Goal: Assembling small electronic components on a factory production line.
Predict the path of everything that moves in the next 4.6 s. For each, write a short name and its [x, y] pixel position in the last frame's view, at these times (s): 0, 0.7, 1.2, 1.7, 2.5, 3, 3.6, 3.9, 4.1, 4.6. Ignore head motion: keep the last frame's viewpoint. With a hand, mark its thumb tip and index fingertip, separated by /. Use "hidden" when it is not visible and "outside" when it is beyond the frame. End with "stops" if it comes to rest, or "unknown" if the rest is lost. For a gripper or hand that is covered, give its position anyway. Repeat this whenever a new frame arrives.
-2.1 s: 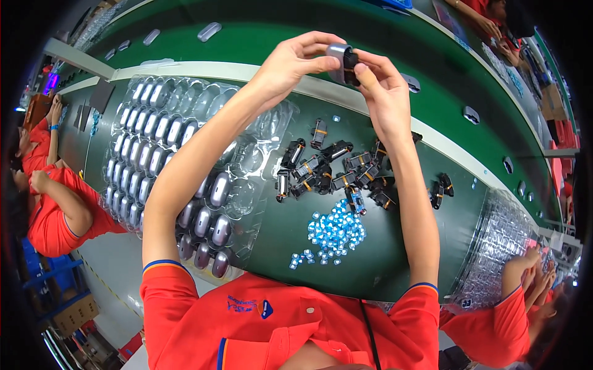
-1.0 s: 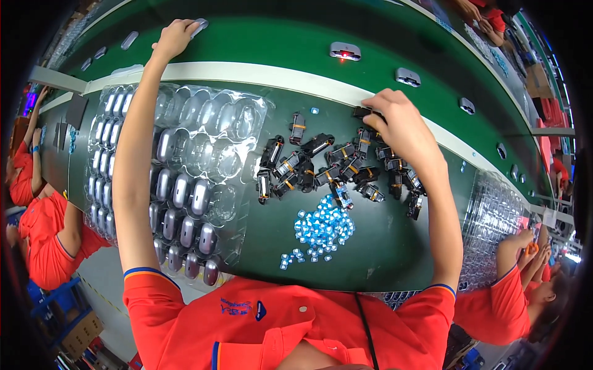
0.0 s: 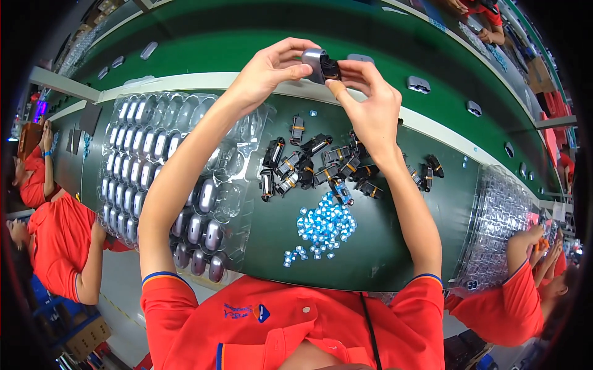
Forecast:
silver earbud case shell: [313, 66] [310, 65] [312, 67] [312, 67] [298, 83] [334, 58] [407, 96] stops
silver earbud case shell: [148, 50] [148, 50] [148, 50] [148, 50] [148, 50] [178, 43] [220, 29] [312, 59] [316, 62] [318, 74]
black battery insert module: hidden hidden hidden hidden [383, 119] [383, 119] [380, 97] [332, 61] [333, 62] [337, 73]
left hand: [312, 69]/[316, 50] [311, 69]/[314, 50] [313, 71]/[313, 53] [312, 70]/[313, 52] [316, 82]/[329, 62] [173, 31]/[171, 29] [215, 29]/[217, 24] [306, 54]/[309, 36] [315, 64]/[317, 42] [321, 73]/[329, 52]
right hand: [332, 84]/[341, 64] [331, 80]/[340, 60] [331, 80]/[338, 62] [332, 80]/[340, 61] [334, 79]/[310, 72] [347, 66]/[346, 52] [385, 111]/[382, 91] [337, 74]/[343, 55] [335, 74]/[344, 55] [347, 73]/[325, 60]

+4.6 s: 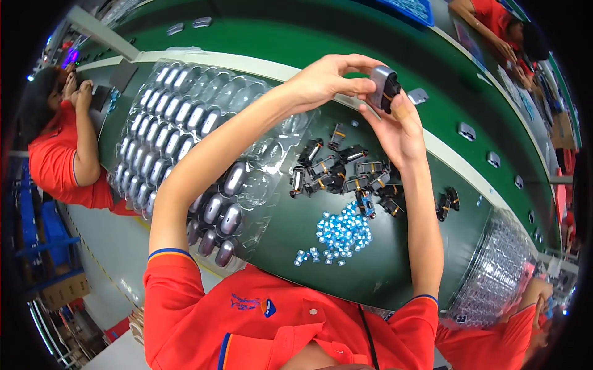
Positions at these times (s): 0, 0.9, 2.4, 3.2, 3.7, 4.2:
silver earbud case shell: [381, 88] [402, 92] [474, 158] stops
silver earbud case shell: [202, 22] [210, 22] [342, 72] [334, 99] [370, 59] [391, 76]
black battery insert module: hidden hidden [356, 75] [359, 94] hidden hidden
left hand: [372, 85]/[380, 68] [210, 15]/[216, 7] [334, 73]/[342, 52] [337, 91]/[349, 70] [195, 59]/[192, 48] [181, 79]/[177, 63]
right hand: [396, 92]/[376, 75] [404, 98]/[404, 86] [355, 88]/[366, 66] [365, 92]/[340, 76] [370, 62]/[370, 49] [371, 105]/[368, 96]

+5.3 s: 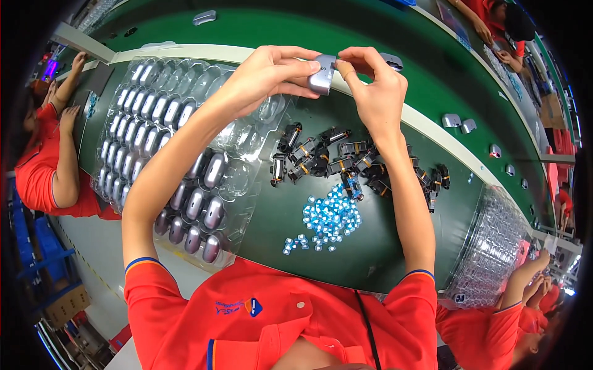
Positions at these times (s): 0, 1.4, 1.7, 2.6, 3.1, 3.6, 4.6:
silver earbud case shell: [322, 74] [348, 71] [346, 71] [345, 73] [349, 84] [389, 65] [422, 91]
black battery insert module: hidden [392, 135] [390, 108] [359, 80] [364, 85] [390, 67] hidden
left hand: [317, 63]/[321, 59] [346, 81]/[345, 62] [343, 79]/[341, 62] [345, 80]/[344, 70] [344, 94]/[355, 80] [152, 61]/[145, 54] [344, 77]/[359, 55]
right hand: [342, 63]/[343, 52] [393, 138]/[393, 123] [388, 116]/[388, 100] [360, 82]/[363, 63] [363, 82]/[333, 76] [392, 70]/[398, 55] [323, 190]/[321, 181]

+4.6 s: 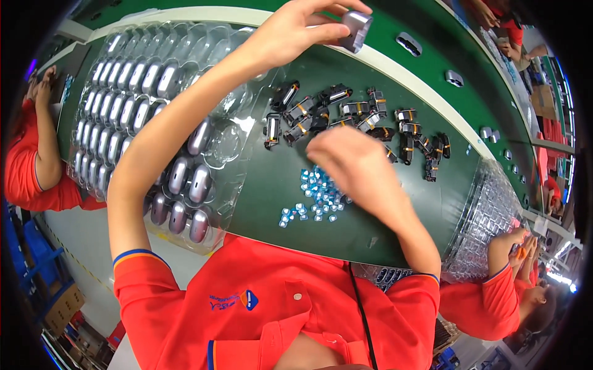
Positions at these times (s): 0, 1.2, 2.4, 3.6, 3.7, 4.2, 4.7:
silver earbud case shell: [356, 31] [341, 43] [248, 13] [316, 18] [318, 21] [336, 27] [379, 24]
black battery insert module: hidden hidden hidden [337, 25] [336, 26] [352, 31] [391, 27]
left hand: [346, 31]/[363, 11] [345, 30]/[343, 31] [253, 32]/[262, 11] [321, 26]/[320, 16] [323, 26]/[322, 16] [335, 28]/[338, 18] [380, 32]/[390, 23]
right hand: [321, 154]/[319, 144] [361, 34]/[364, 26] [331, 36]/[325, 30] [341, 37]/[348, 21] [343, 37]/[349, 17] [352, 34]/[339, 13] [395, 27]/[366, 10]

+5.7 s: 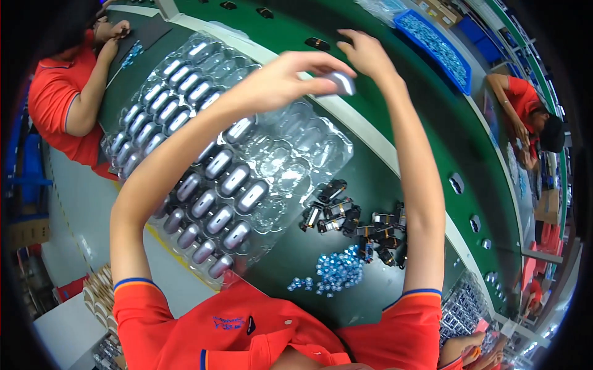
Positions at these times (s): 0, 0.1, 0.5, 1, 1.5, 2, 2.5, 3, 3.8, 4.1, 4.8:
silver earbud case shell: [340, 83] [295, 71] [287, 90] [346, 128] [351, 134] [360, 169] [406, 120] [438, 172] stops
silver earbud case shell: hidden hidden hidden hidden hidden hidden hidden [236, 108] [341, 131] [358, 155] [361, 162]
black battery insert module: [317, 43] [316, 43] [381, 106] [388, 204] [399, 221] [387, 252] hidden hidden hidden hidden hidden
left hand: [339, 95]/[353, 83] [296, 79]/[309, 66] [281, 89]/[295, 71] [336, 127]/[343, 97] [342, 130]/[346, 99] [348, 146]/[363, 119] [250, 108]/[246, 86] [226, 96]/[228, 75] [332, 127]/[341, 104] [357, 147]/[366, 129] [366, 158]/[368, 147]
right hand: [343, 44]/[344, 32] [320, 41]/[320, 31] [381, 103]/[390, 89] [361, 148]/[376, 122] [363, 149]/[375, 126] [372, 159]/[351, 136] [405, 119]/[408, 108] [358, 247]/[358, 239] [385, 163]/[381, 152] [382, 153]/[384, 141] [377, 150]/[379, 143]

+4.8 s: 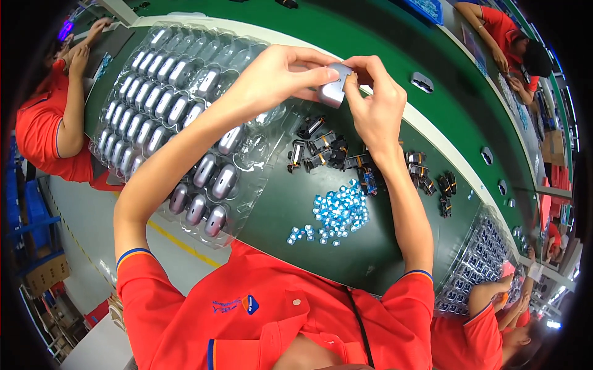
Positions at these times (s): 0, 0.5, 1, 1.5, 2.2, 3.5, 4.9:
silver earbud case shell: [335, 84] [259, 38] [241, 33] [280, 51] [317, 62] [389, 81] [418, 96]
silver earbud case shell: hidden hidden hidden hidden hidden [213, 77] [254, 54]
black battery insert module: [287, 3] [287, 3] [345, 18] [400, 74] [337, 62] hidden hidden
left hand: [335, 74]/[339, 69] [278, 67]/[288, 40] [255, 53]/[260, 37] [291, 59]/[297, 38] [317, 75]/[318, 49] [216, 86]/[204, 66] [250, 61]/[252, 39]
right hand: [350, 71]/[350, 63] [300, 42]/[292, 36] [338, 24]/[343, 12] [402, 75]/[406, 60] [338, 82]/[348, 58] [385, 93]/[384, 82] [359, 169]/[357, 165]

